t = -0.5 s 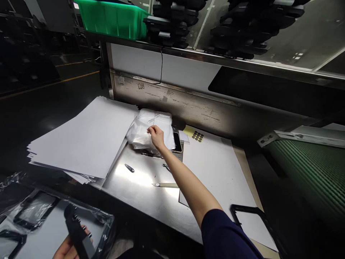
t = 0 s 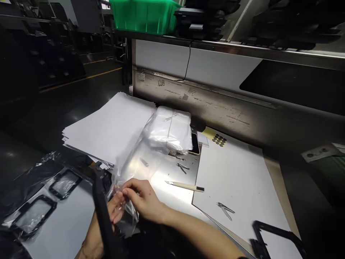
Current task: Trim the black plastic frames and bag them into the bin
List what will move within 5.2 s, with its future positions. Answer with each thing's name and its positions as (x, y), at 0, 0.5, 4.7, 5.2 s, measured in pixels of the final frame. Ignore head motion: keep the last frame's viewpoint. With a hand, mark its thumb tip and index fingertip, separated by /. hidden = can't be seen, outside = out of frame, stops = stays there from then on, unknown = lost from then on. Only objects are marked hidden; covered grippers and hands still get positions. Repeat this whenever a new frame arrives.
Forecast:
black plastic frame: (103, 212) outside hidden hidden
black plastic frame: (280, 245) (280, 245) (280, 245) (292, 254)
clear plastic bag: (128, 180) (133, 198) hidden hidden
left hand: (120, 191)/(119, 192) (75, 249)/(84, 236) unknown
right hand: (126, 185)/(127, 189) (120, 183)/(125, 189) (139, 217)/(140, 222) (261, 234)/(264, 232)

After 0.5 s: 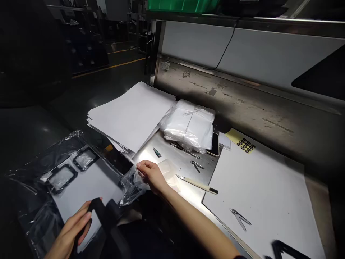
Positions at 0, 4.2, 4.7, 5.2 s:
black plastic frame: (294, 252) (294, 252) outside (291, 258)
right hand: (136, 164)/(140, 170) (149, 199)/(148, 204) (283, 254)/(288, 253) outside/(253, 245)

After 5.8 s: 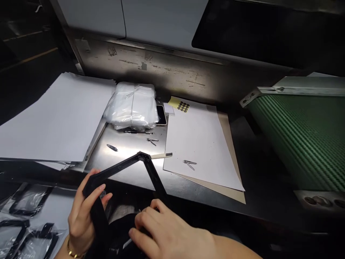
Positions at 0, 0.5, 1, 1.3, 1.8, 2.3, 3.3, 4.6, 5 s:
black plastic frame: (125, 205) (94, 215) (79, 226) (86, 226) (73, 206) (66, 195) outside outside outside
clear plastic bag: hidden hidden hidden hidden hidden (117, 111) (67, 221) (87, 247) (101, 237)
right hand: (138, 249)/(136, 232) (146, 254)/(141, 206) outside/(136, 216) (142, 242)/(131, 199) (123, 122)/(124, 118) (118, 110)/(119, 108) (75, 195)/(88, 187) (119, 258)/(114, 252) outside

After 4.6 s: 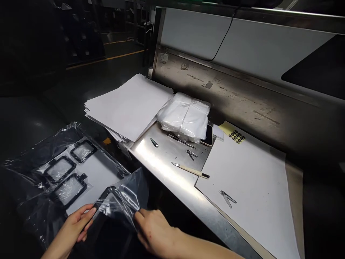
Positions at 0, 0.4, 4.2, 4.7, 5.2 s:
black plastic frame: (114, 219) (122, 210) hidden hidden hidden
clear plastic bag: (122, 205) (133, 205) hidden hidden hidden
left hand: (97, 208)/(97, 208) (104, 202)/(99, 190) unknown
right hand: (144, 232)/(140, 223) (121, 222)/(115, 216) unknown

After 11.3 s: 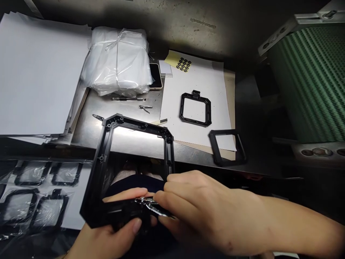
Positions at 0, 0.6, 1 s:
right hand: (164, 212)/(159, 211) (166, 213)/(157, 203) (162, 213)/(163, 221)

